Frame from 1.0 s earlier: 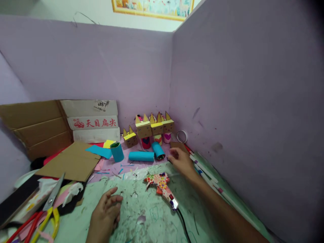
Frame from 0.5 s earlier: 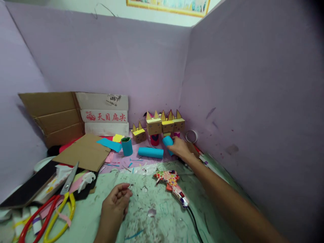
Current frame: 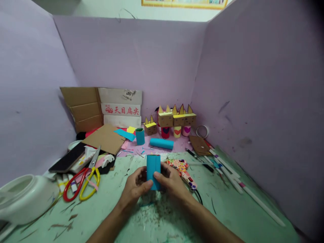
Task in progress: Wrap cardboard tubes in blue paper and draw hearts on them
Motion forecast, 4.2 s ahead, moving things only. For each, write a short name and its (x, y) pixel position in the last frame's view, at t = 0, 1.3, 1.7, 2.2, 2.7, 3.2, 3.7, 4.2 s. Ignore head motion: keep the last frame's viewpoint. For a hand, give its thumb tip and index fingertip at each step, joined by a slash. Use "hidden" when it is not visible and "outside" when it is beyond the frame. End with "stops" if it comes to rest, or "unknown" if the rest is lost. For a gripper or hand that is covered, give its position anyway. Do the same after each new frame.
blue paper-wrapped cardboard tube: (153, 171) (152, 181) (155, 181) (151, 183) (165, 173) (148, 185) (154, 178) (161, 172)
left hand: (154, 181)/(154, 170) (157, 192)/(159, 180) (154, 179)/(153, 190) (151, 180)/(150, 188) (123, 167)/(135, 161) (132, 176)/(135, 157) (149, 186)/(151, 168) (152, 181)/(150, 161)
right hand: (153, 174)/(151, 163) (150, 184)/(150, 167) (158, 165)/(147, 171) (157, 170)/(155, 158) (164, 163)/(160, 160) (157, 179)/(156, 170) (165, 178)/(165, 160) (167, 167)/(167, 155)

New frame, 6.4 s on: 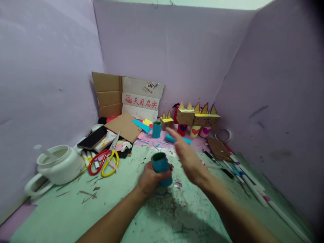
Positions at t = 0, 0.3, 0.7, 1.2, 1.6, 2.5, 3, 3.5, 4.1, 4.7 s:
blue paper-wrapped cardboard tube: (161, 169) (154, 162) (159, 162) (162, 163) (163, 164) (172, 163) (170, 167) stops
left hand: (168, 163)/(164, 161) (153, 151)/(155, 154) (163, 154)/(163, 159) (169, 177)/(166, 161) (167, 180)/(165, 157) (175, 171)/(165, 159) (177, 175)/(167, 161) (172, 172)/(163, 159) (171, 167)/(165, 162) (173, 168)/(168, 163)
right hand: (171, 145)/(163, 133) (169, 168)/(168, 161) (168, 175)/(167, 173) (182, 171)/(177, 163) (186, 168)/(182, 159) (173, 165)/(169, 158) (171, 169)/(168, 162) (164, 170)/(164, 160) (243, 164)/(230, 156) (242, 173)/(221, 157)

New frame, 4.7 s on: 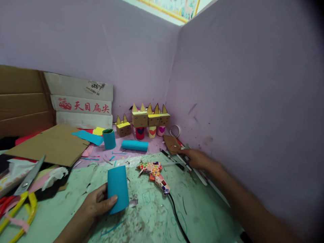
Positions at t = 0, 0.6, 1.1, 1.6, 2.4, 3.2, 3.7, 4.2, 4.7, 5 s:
blue paper-wrapped cardboard tube: (118, 189) (118, 189) (114, 187) (115, 185) (118, 187) (115, 193) (112, 189) (112, 190) (114, 193) (114, 195)
light blue paper heart: hidden hidden (115, 191) (117, 182) (117, 183) (111, 191) (111, 186) (111, 187) (112, 190) (113, 188)
right hand: (190, 163)/(175, 153) (195, 154)/(189, 156) (128, 185)/(133, 182) (118, 178)/(123, 179) (120, 179)/(124, 181) (119, 184)/(118, 185) (135, 168)/(138, 183) (113, 186)/(116, 176) (117, 186)/(117, 182) (116, 185)/(119, 185)

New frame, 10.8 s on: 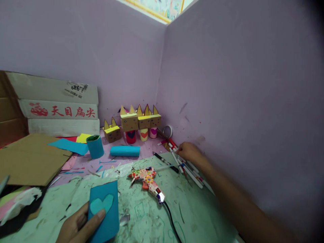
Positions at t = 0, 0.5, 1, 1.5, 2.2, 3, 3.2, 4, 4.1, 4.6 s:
blue paper-wrapped cardboard tube: hidden hidden (103, 213) (102, 211) (59, 201) (35, 196) (66, 186) (116, 218) stops
light blue paper heart: hidden hidden (101, 206) (100, 203) (49, 202) (15, 199) (52, 186) (113, 209) (114, 209) (117, 212)
magenta marker: hidden hidden hidden hidden outside (108, 238) (119, 213) (136, 190) stops
small clear marker cap: hidden hidden hidden hidden (98, 230) hidden hidden (92, 196) stops
right hand: (177, 153)/(179, 155) (174, 149)/(176, 147) (171, 149)/(173, 150) (158, 147)/(158, 143) (93, 228)/outside outside (108, 218)/(116, 232) (118, 198)/(132, 199) (119, 196)/(132, 199) (116, 213)/(132, 200)

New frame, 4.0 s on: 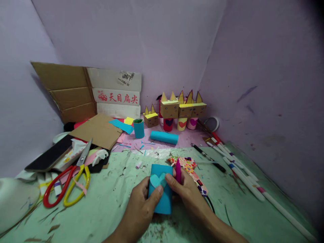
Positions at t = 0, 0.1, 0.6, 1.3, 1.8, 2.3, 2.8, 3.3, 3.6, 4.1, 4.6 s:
light blue paper heart: (158, 181) (158, 181) (161, 184) (161, 189) (160, 190) (158, 185) stops
magenta marker: (178, 172) (178, 172) (179, 174) (179, 176) (181, 176) (196, 174) (184, 168) (170, 176) (168, 181) (167, 182) (167, 177)
left hand: (165, 186)/(164, 185) (166, 186)/(165, 184) (168, 188)/(163, 180) (167, 190)/(165, 184) (168, 195)/(166, 183) (165, 185)/(160, 182) (165, 185)/(160, 186) (167, 186)/(163, 190) (166, 188)/(162, 192) (166, 188)/(166, 189) (164, 190)/(163, 191)
right hand: (164, 174)/(173, 179) (164, 173)/(173, 179) (160, 185)/(173, 180) (162, 187)/(177, 184) (164, 184)/(177, 183) (192, 161)/(185, 166) (185, 168)/(174, 162) (162, 180)/(161, 180) (163, 185)/(158, 183) (162, 186)/(157, 184) (162, 180)/(157, 179)

